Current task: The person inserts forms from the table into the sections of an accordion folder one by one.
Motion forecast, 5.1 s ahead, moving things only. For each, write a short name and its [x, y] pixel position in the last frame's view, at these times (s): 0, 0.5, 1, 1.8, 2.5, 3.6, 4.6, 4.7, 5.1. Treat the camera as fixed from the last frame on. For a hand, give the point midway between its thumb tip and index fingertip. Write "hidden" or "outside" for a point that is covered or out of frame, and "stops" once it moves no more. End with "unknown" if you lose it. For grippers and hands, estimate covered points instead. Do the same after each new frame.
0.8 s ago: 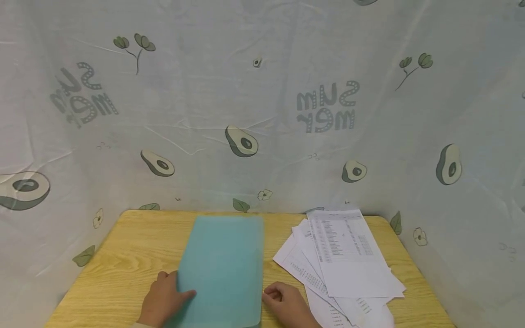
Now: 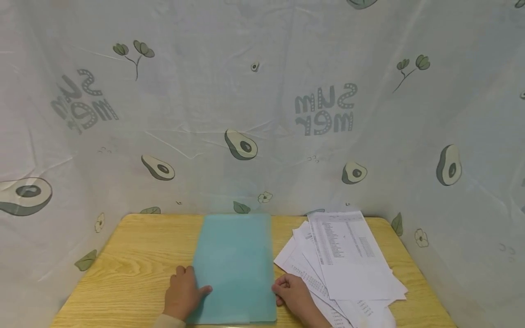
left hand: [207, 282] [207, 280] [207, 278] [270, 293] [269, 280] [250, 270] [223, 257] stops
right hand: [277, 287] [278, 286] [278, 287] [275, 274] [274, 301] stops

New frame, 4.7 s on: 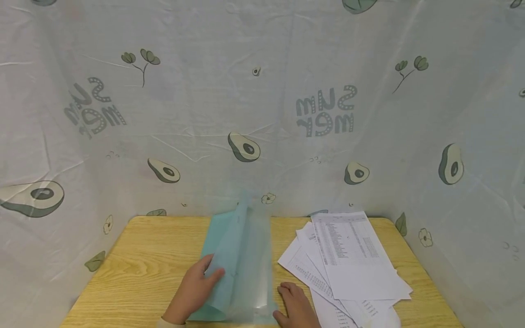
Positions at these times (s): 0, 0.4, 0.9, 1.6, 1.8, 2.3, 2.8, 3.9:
right hand: [280, 300] [280, 300] [279, 300] [283, 298] [314, 284] [340, 291] [341, 294] [346, 294]

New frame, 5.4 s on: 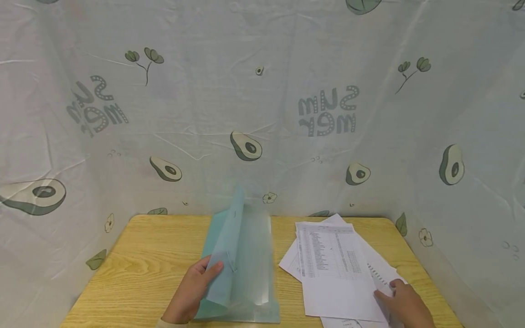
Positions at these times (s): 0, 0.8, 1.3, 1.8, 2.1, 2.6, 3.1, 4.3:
white form with half-page table: [335, 268] [334, 267] [333, 267] [332, 267] [330, 265] [330, 260] [330, 250] [331, 249]
right hand: [386, 294] [378, 295] [374, 293] [372, 293] [368, 286] [372, 273] [374, 268] [375, 266]

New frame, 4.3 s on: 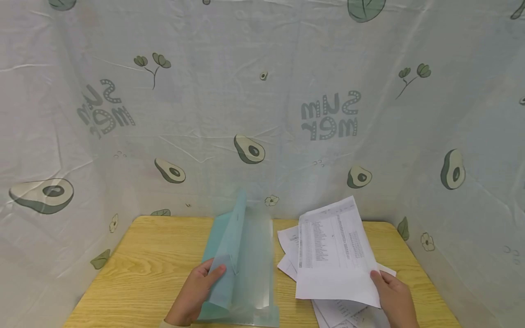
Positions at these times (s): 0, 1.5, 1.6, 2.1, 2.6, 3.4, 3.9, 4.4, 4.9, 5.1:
white form with half-page table: [333, 251] [260, 249] [259, 250] [254, 253] [255, 253] [252, 252] [250, 255] [250, 256] stops
left hand: [233, 263] [241, 264] [243, 264] [243, 264] [243, 264] [244, 262] [244, 263] [242, 262] [234, 260] [234, 260]
right hand: [377, 269] [298, 254] [294, 256] [281, 265] [286, 265] [275, 263] [271, 272] [286, 272] unknown

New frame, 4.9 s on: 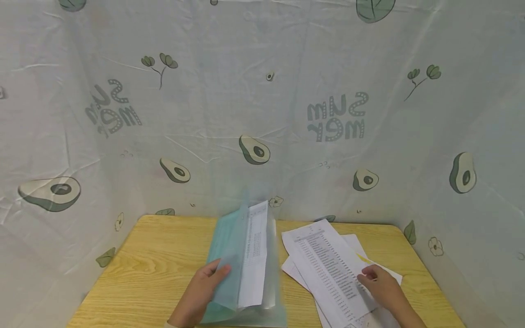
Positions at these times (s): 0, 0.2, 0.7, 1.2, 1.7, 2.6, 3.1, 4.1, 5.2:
white form with full-page table: [333, 271] [332, 271] [330, 270] [329, 269] [327, 268] [328, 266] [329, 265] [326, 263] [319, 251]

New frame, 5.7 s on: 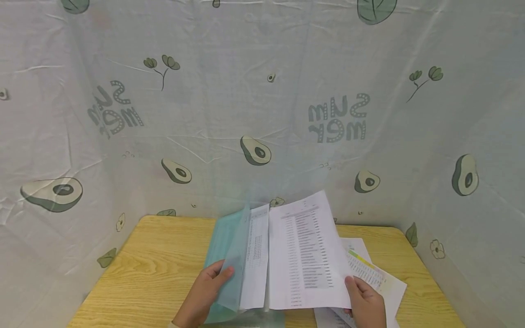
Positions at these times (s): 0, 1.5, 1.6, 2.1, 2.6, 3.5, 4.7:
white form with full-page table: [308, 255] [276, 261] [276, 261] [276, 262] [276, 263] [274, 271] [273, 274]
right hand: [353, 277] [305, 274] [303, 274] [308, 278] [307, 285] [284, 289] [277, 290]

